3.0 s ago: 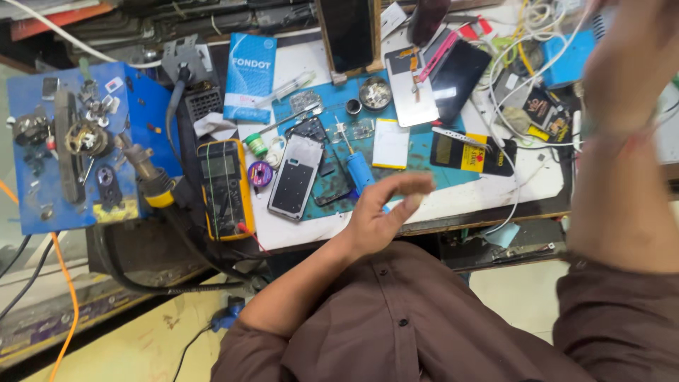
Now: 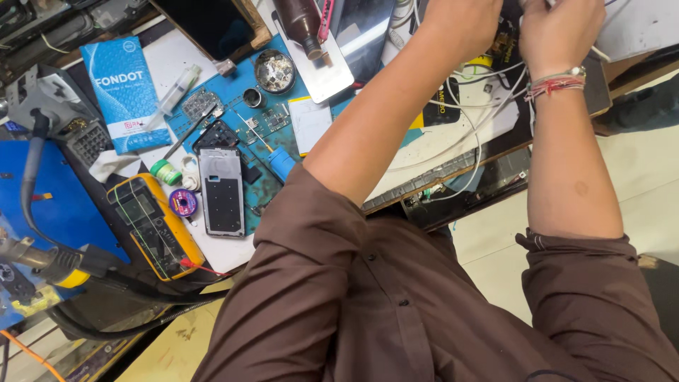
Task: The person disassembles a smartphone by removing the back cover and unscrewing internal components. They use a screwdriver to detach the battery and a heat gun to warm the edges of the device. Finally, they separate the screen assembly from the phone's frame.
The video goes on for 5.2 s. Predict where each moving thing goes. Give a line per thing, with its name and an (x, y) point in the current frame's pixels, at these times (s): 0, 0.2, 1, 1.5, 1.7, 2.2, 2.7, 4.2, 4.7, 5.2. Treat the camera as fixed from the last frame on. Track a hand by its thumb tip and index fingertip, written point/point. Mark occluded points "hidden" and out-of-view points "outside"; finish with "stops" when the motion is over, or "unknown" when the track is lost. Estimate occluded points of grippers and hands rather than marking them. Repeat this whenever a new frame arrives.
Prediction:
blue rotary tool with metal tip: (281, 162) (281, 162) (281, 162) (281, 162) (294, 185) (312, 195) (400, 71) (390, 104) stops
phone screen assembly: (222, 192) (222, 192) (222, 192) (222, 192) (222, 192) (209, 210) (165, 207) (149, 225) stops
blue smartphone with black screen: (363, 37) (363, 37) (363, 37) (363, 37) (363, 37) (363, 37) (363, 37) hidden (306, 133) (303, 146)
white charging cable: hidden (474, 129) (468, 137) (428, 165) (419, 168) (409, 179) (403, 179) (568, 196) (466, 173) (448, 184)

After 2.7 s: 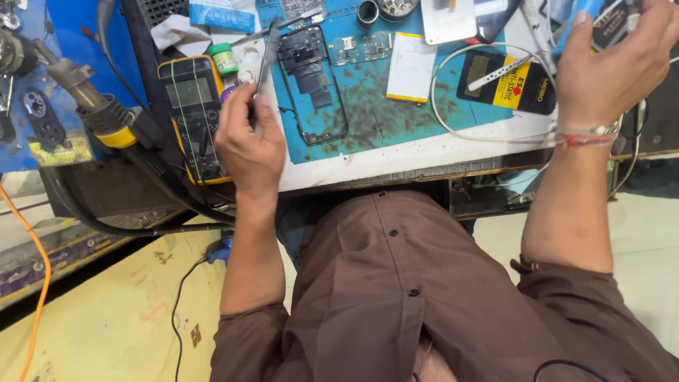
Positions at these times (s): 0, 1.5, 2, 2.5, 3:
blue rotary tool with metal tip: (578, 19) (601, 34) stops
phone screen assembly: (265, 64) (290, 59) stops
blue smartphone with black screen: (495, 16) hidden (433, 52) (430, 62) (428, 62)
white charging cable: (504, 138) (665, 201) (624, 138) (612, 139) (627, 129)
left hand: (265, 96)/(249, 82) (536, 28)/(519, 18) (434, 12)/(481, 8) (426, 29)/(482, 13) (425, 30)/(474, 8)
right hand: (586, 41)/(625, 11) outside (494, 139)/(498, 130) (482, 133)/(485, 124) (486, 130)/(499, 118)

